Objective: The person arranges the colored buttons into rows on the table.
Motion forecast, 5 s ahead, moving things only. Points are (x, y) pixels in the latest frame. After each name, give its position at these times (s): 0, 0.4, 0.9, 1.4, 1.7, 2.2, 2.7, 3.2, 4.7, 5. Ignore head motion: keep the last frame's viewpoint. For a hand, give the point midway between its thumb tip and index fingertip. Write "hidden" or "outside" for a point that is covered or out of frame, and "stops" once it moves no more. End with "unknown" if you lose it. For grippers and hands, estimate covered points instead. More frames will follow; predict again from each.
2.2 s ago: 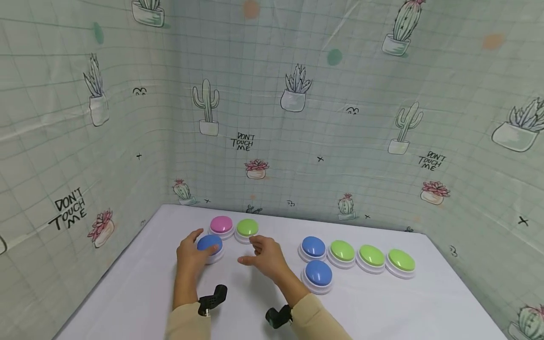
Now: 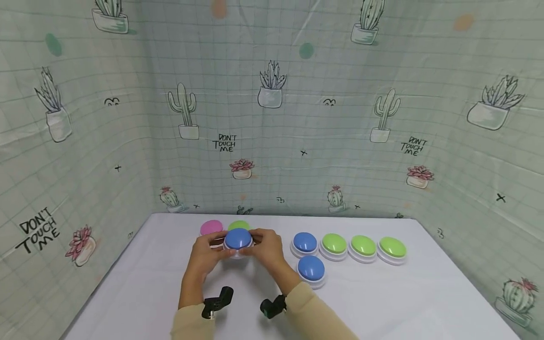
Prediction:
blue button with white base: (238, 241) (265, 239) (295, 241) (323, 248) (334, 253) (344, 263) (346, 270) stops
left hand: (234, 240) (260, 238) (291, 240) (318, 249) (329, 256) (340, 267) (351, 277) (353, 278) (349, 265) (330, 248)
right hand: (247, 240) (273, 238) (304, 241) (331, 248) (342, 254) (352, 263) (355, 271) (353, 272) (354, 265) (349, 251)

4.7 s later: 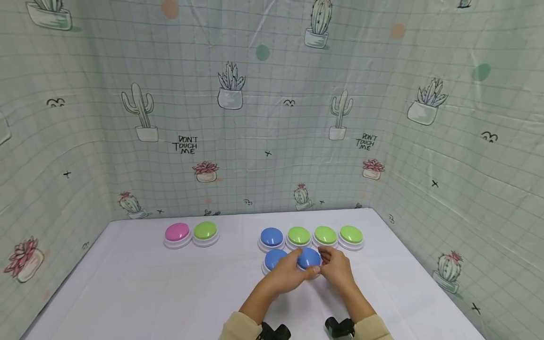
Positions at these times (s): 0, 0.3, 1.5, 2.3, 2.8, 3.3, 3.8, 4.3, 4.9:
green button with white base: (205, 232) (205, 232) (205, 232) (206, 232) (203, 240) (205, 242) (204, 243) (205, 245) (215, 236)
left hand: (311, 255) (294, 241) (196, 234) (195, 238) (197, 240) (200, 244) (200, 244) (199, 245) (209, 235)
right hand: (318, 256) (312, 242) (217, 232) (211, 232) (214, 238) (214, 239) (213, 242) (214, 244) (223, 235)

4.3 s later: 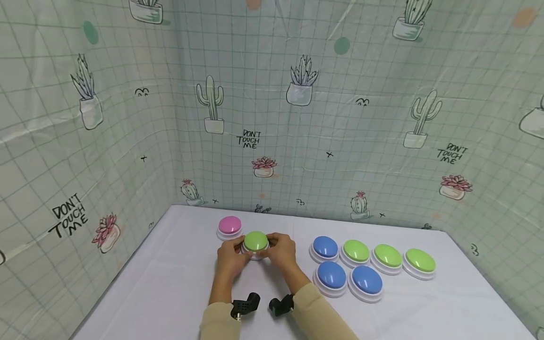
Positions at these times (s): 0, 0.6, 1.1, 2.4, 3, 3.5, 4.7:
green button with white base: (256, 244) (267, 236) (292, 235) (396, 265) (410, 284) (409, 288) (406, 285)
left hand: (250, 243) (262, 235) (287, 235) (392, 272) (423, 292) (422, 294) (409, 273)
right hand: (264, 244) (275, 237) (302, 237) (403, 268) (418, 286) (414, 289) (411, 278)

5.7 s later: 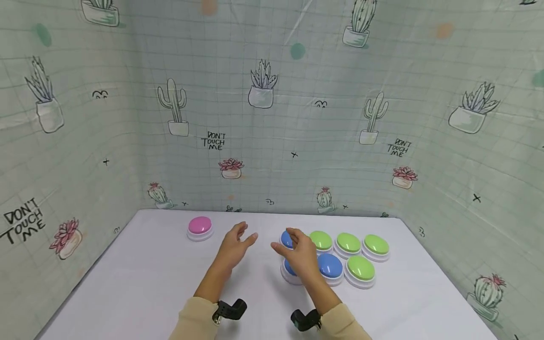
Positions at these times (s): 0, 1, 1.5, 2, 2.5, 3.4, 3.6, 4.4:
pink button with white base: (200, 227) (200, 226) (205, 227) (217, 236) (226, 247) (228, 250) (228, 251) (229, 257)
left hand: (254, 226) (197, 225) (207, 226) (218, 234) (225, 245) (225, 249) (225, 249) (225, 257)
right hand: (282, 235) (226, 233) (234, 235) (235, 240) (235, 244) (235, 247) (236, 248) (237, 255)

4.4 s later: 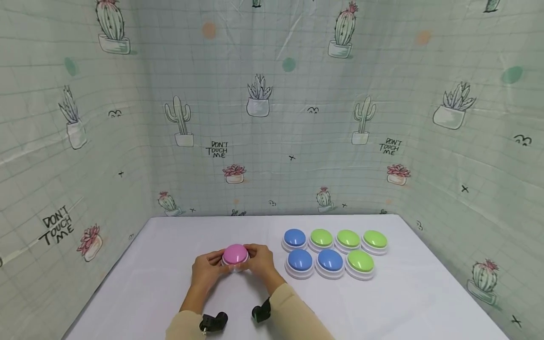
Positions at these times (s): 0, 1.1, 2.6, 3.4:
pink button with white base: (235, 256) (259, 258) (380, 248) (396, 263)
left hand: (231, 257) (256, 259) (371, 250) (394, 264)
right hand: (243, 254) (267, 257) (387, 249) (404, 265)

